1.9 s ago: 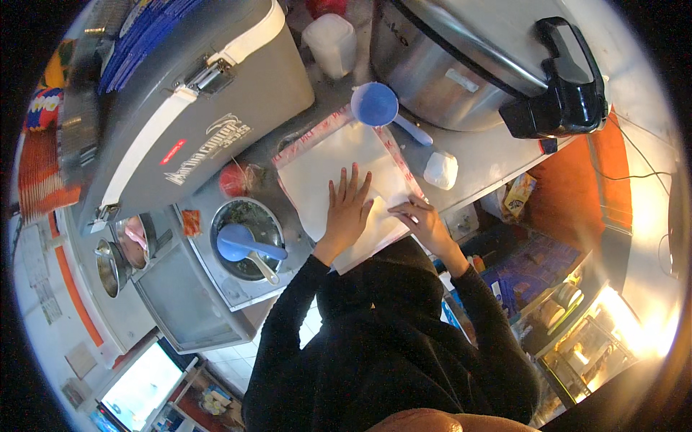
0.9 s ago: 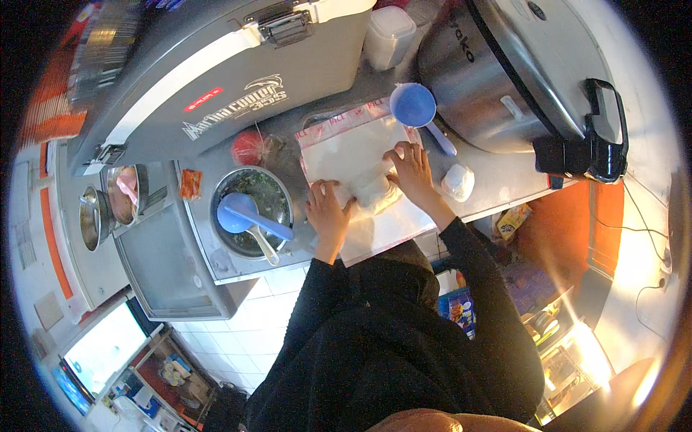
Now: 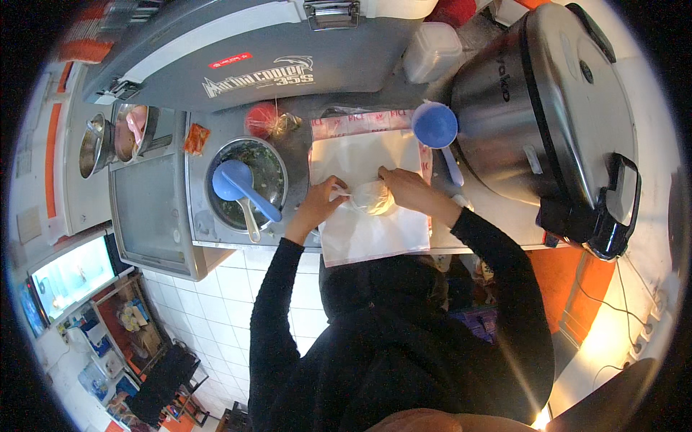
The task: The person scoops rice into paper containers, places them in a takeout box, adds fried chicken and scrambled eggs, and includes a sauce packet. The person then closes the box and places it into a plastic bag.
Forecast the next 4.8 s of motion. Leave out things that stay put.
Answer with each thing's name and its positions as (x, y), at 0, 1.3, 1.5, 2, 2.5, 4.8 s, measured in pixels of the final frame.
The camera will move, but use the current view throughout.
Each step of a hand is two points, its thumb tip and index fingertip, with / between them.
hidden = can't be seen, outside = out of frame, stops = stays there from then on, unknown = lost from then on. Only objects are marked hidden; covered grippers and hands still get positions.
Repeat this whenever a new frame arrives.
blue plastic rice scoop: (436, 126) (436, 126) (436, 126) (436, 126) (436, 126) (517, 83)
rice cooker lid with black handle: (584, 103) (584, 103) (584, 103) (584, 103) (621, 137) hidden
paper-wrapped herb rice ball: (372, 198) (421, 233) (456, 236) (491, 222) hidden (488, 224)
left hand: (346, 199)/(342, 189) (460, 277)/(463, 240) (504, 274)/(507, 246) (535, 225)/(526, 201) (631, 262)/(632, 237) unknown
right hand: (392, 187)/(386, 180) (470, 240)/(462, 225) (506, 240)/(496, 230) (606, 239)/(608, 232) (506, 205)/(518, 183) (560, 108)/(549, 80)

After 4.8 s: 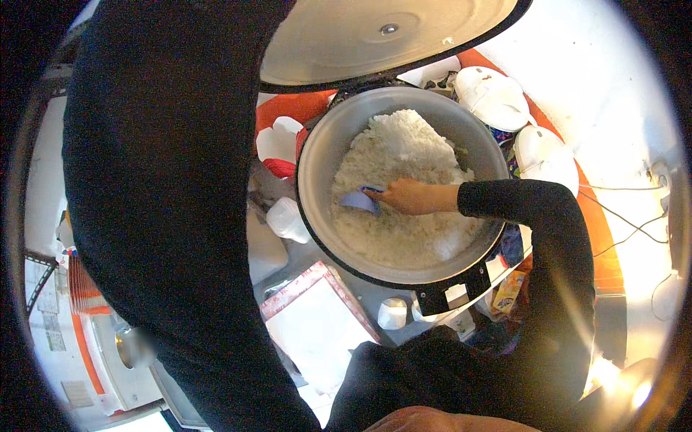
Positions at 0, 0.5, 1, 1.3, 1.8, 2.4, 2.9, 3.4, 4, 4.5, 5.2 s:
blue plastic rice scoop: (360, 201) (371, 250) (371, 247) (370, 248) (352, 314) (319, 362) (320, 345) (405, 173) (396, 154) stops
rice cooker lid with black handle: hidden hidden (395, 30) (441, 22) (393, 128) (363, 248) stops
right hand: (391, 202)/(362, 193) (413, 245)/(379, 237) (409, 269)/(383, 243) (404, 267)/(372, 245) (368, 382)/(352, 354) (341, 374)/(316, 375) (339, 360)/(317, 359) (368, 259)/(372, 227) (376, 362)/(374, 356) (375, 362)/(375, 355) (314, 322)/(315, 316)

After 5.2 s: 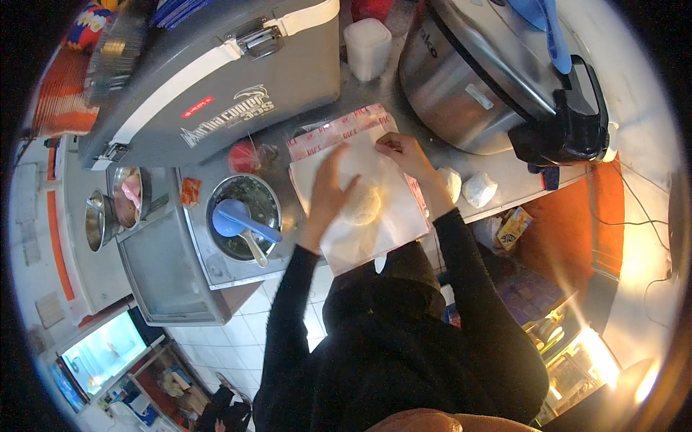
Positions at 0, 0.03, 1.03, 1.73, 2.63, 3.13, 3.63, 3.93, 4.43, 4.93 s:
paper-wrapped rice ball: (360, 203) (359, 203) (364, 214) (361, 206) (365, 211) (361, 208) (367, 209) (358, 210) (359, 222) (304, 223)
left hand: (370, 188)/(364, 169) (356, 178)/(349, 157) (392, 213)/(393, 189) (335, 218)/(329, 214) (339, 235)/(338, 224) (337, 209)/(334, 203) (351, 195)/(344, 189) (370, 213)/(353, 198) (370, 238)/(362, 207) (300, 224)/(293, 216)
right hand: (377, 148)/(377, 143) (379, 151)/(378, 147) (401, 222)/(396, 213) (383, 196)/(386, 187) (394, 208)/(378, 200) (374, 198)/(366, 186) (376, 216)/(375, 196) (377, 207)/(378, 199) (371, 196)/(373, 188) (326, 196)/(325, 163)

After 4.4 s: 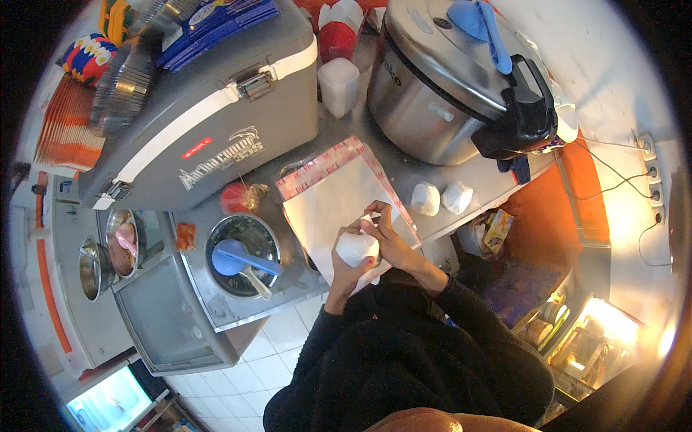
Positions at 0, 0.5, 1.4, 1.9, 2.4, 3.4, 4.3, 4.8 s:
blue plastic rice scoop: (471, 21) (471, 21) (325, 171) (349, 185) stops
paper-wrapped rice ball: (425, 199) (425, 199) (425, 199) (430, 189) (477, 248) outside outside outside
paper-wrapped rice ball: (357, 247) (303, 258) (336, 259) (404, 196) (458, 220) outside (521, 430) outside
left hand: (372, 254)/(360, 230) (304, 255)/(296, 250) (339, 258)/(333, 245) (408, 191)/(399, 181) (450, 194)/(459, 206) outside (521, 425)/(528, 418) outside/(524, 428)
right hand: (367, 219)/(367, 212) (324, 228)/(320, 197) (367, 193)/(362, 161) (426, 192)/(447, 171) (495, 257)/(503, 244) outside outside outside

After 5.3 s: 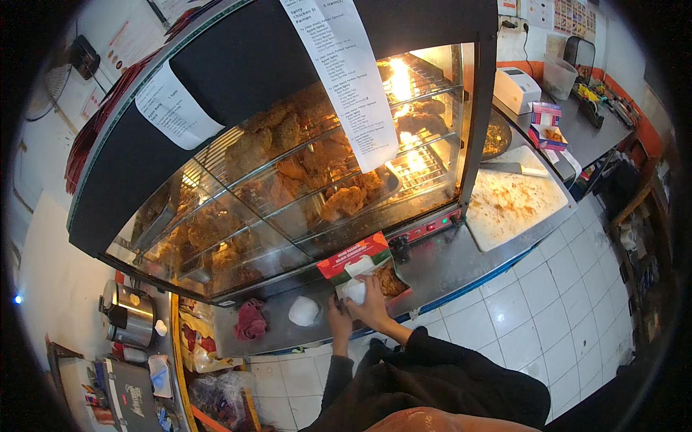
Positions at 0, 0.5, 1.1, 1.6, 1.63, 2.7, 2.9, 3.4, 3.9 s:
paper-wrapped rice ball: (304, 311) (304, 311) (304, 311) (304, 311) (304, 311) (304, 311) (304, 311) (300, 311) (283, 331)
left hand: (344, 302)/(336, 292) (341, 299)/(336, 293) (338, 300)/(334, 295) (343, 300)/(337, 295) (344, 300)/(338, 295) (343, 301)/(337, 297) (339, 301)/(336, 298) (315, 315)/(301, 301) (306, 331)/(277, 318)
right hand: (348, 299)/(358, 278) (345, 302)/(352, 284) (344, 304)/(350, 286) (347, 306)/(346, 296) (346, 307)/(346, 296) (348, 304)/(347, 294) (348, 306)/(347, 296) (344, 307)/(338, 299) (296, 346)/(289, 339)

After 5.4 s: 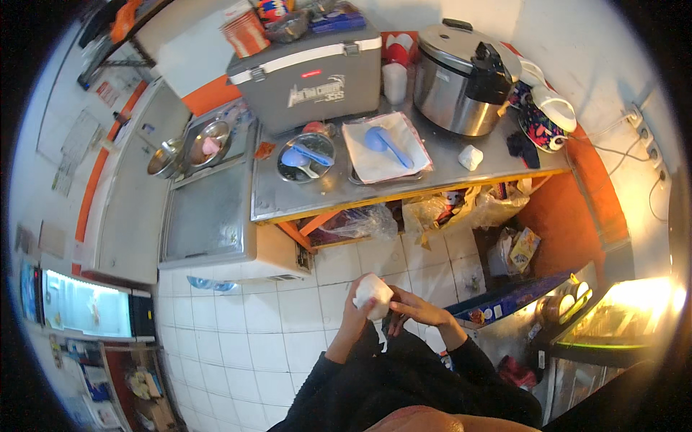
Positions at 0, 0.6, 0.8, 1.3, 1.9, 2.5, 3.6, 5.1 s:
paper-wrapped rice ball: (373, 295) (503, 313) outside outside hidden hidden hidden hidden
left hand: (380, 295)/(377, 272) (502, 330)/(521, 297) outside/(524, 422) outside outside/(539, 428) outside outside unknown
right hand: (393, 302)/(384, 289) (493, 352)/(522, 333) outside outside unknown

